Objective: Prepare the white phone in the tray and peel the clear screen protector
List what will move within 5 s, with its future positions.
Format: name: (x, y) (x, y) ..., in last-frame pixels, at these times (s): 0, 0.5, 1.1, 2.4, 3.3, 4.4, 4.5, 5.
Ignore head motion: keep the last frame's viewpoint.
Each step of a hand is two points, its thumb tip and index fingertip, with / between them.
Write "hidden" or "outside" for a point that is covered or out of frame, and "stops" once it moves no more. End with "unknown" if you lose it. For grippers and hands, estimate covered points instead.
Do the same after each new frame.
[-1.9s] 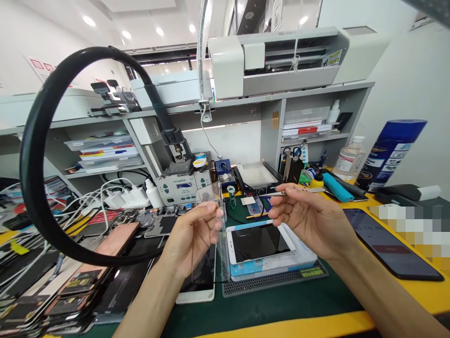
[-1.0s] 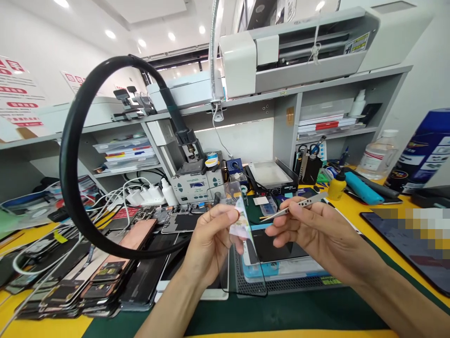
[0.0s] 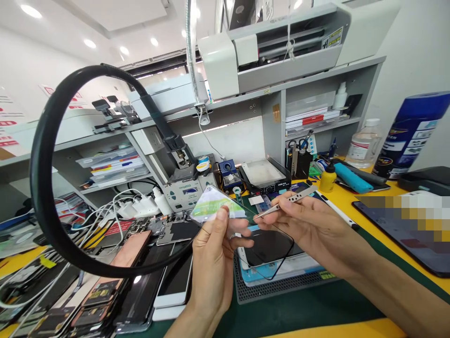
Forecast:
clear black-edged screen protector: (242, 231) (263, 234) (246, 236) (244, 234) (241, 234) (238, 233) stops
perforated metal tweezers: (285, 203) (307, 186) (310, 192) (299, 196) (293, 200) stops
left hand: (225, 211)/(231, 207) (255, 226)/(251, 211) (259, 234)/(258, 226) (258, 233)/(257, 223) (251, 233)/(251, 223) (254, 230)/(250, 221) stops
right hand: (282, 196)/(276, 210) (299, 180)/(291, 189) (310, 185)/(301, 199) (292, 194)/(283, 210) (289, 195)/(280, 205) (285, 196)/(274, 207) stops

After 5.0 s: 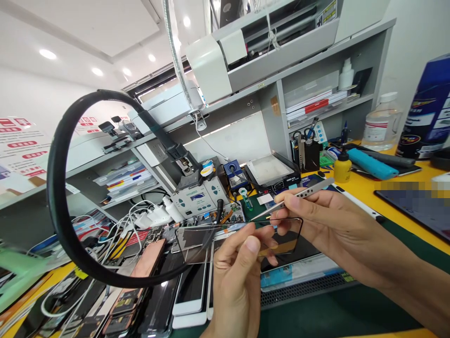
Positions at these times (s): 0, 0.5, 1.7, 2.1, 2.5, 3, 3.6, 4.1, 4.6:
clear black-edged screen protector: (238, 241) (238, 241) (238, 242) (238, 242) (238, 242) (237, 243) (238, 242) (243, 244) (244, 252)
left hand: (257, 238)/(252, 226) (254, 237)/(250, 226) (254, 239)/(249, 227) (256, 239)/(249, 227) (254, 241)/(249, 227) (255, 241)/(249, 228) (256, 241)/(250, 228) (257, 243)/(252, 229) (245, 245)/(253, 250)
right hand: (286, 195)/(276, 210) (289, 195)/(276, 211) (291, 198)/(279, 207) (294, 198)/(280, 206) (295, 199)/(282, 204) (295, 199)/(282, 206) (295, 199)/(281, 206) (293, 199)/(280, 212) (293, 197)/(285, 209)

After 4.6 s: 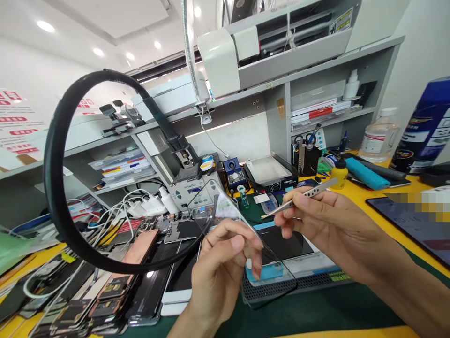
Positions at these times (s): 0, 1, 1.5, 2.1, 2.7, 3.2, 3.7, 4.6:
perforated metal tweezers: (301, 198) (290, 208) stops
left hand: (244, 238)/(252, 243) (243, 233)/(246, 233) stops
right hand: (295, 195)/(286, 206) (284, 204)/(285, 214) (282, 205)/(285, 216) stops

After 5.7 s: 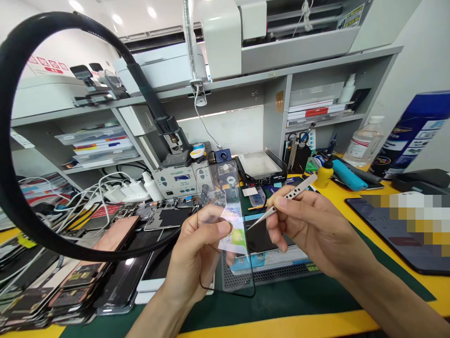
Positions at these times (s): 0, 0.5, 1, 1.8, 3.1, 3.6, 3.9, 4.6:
clear black-edged screen protector: (226, 229) (225, 229) (225, 229) (226, 230) (226, 230) (226, 229) (227, 230) (229, 240)
right hand: (275, 199)/(276, 210) (273, 200)/(276, 211) (274, 199)/(276, 212) (274, 198)/(276, 210) (277, 198)/(275, 208) (275, 196)/(275, 208) (276, 195)/(277, 208) (278, 205)/(271, 219)

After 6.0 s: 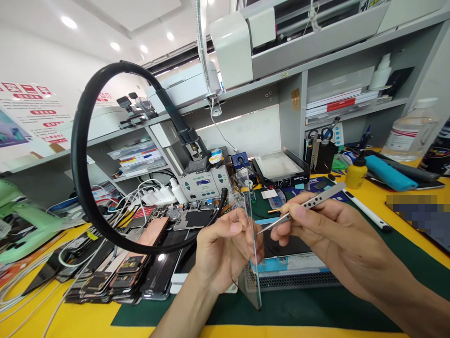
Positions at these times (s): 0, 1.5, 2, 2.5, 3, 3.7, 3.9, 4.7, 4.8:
clear black-edged screen protector: (246, 244) (248, 244) (249, 244) (249, 244) (249, 244) (242, 224) (241, 223) (246, 226) (246, 227)
perforated metal tweezers: (302, 208) (301, 208) (301, 208) (303, 208) (302, 208) (318, 198) (315, 195) (308, 196) (308, 196)
left hand: (240, 228)/(243, 228) (240, 229)/(243, 230) (240, 228)/(243, 229) (240, 229)/(243, 229) (240, 229)/(243, 229) (241, 218)/(242, 223) (244, 217)/(241, 221) (253, 225)/(249, 230) (252, 224)/(249, 230)
right hand: (294, 206)/(286, 218) (294, 206)/(285, 217) (293, 207)/(284, 217) (294, 209)/(286, 220) (292, 207)/(286, 220) (308, 194)/(300, 201) (307, 189)/(299, 198) (302, 190)/(294, 202) (300, 190)/(294, 201)

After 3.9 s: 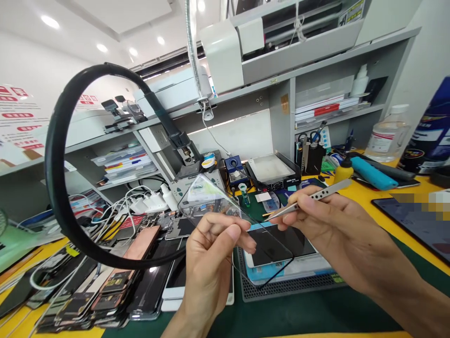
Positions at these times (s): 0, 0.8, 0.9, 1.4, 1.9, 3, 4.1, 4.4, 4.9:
left hand: (239, 225)/(236, 229) (248, 233)/(244, 239) (248, 232)/(244, 239) (247, 233)/(244, 238) stops

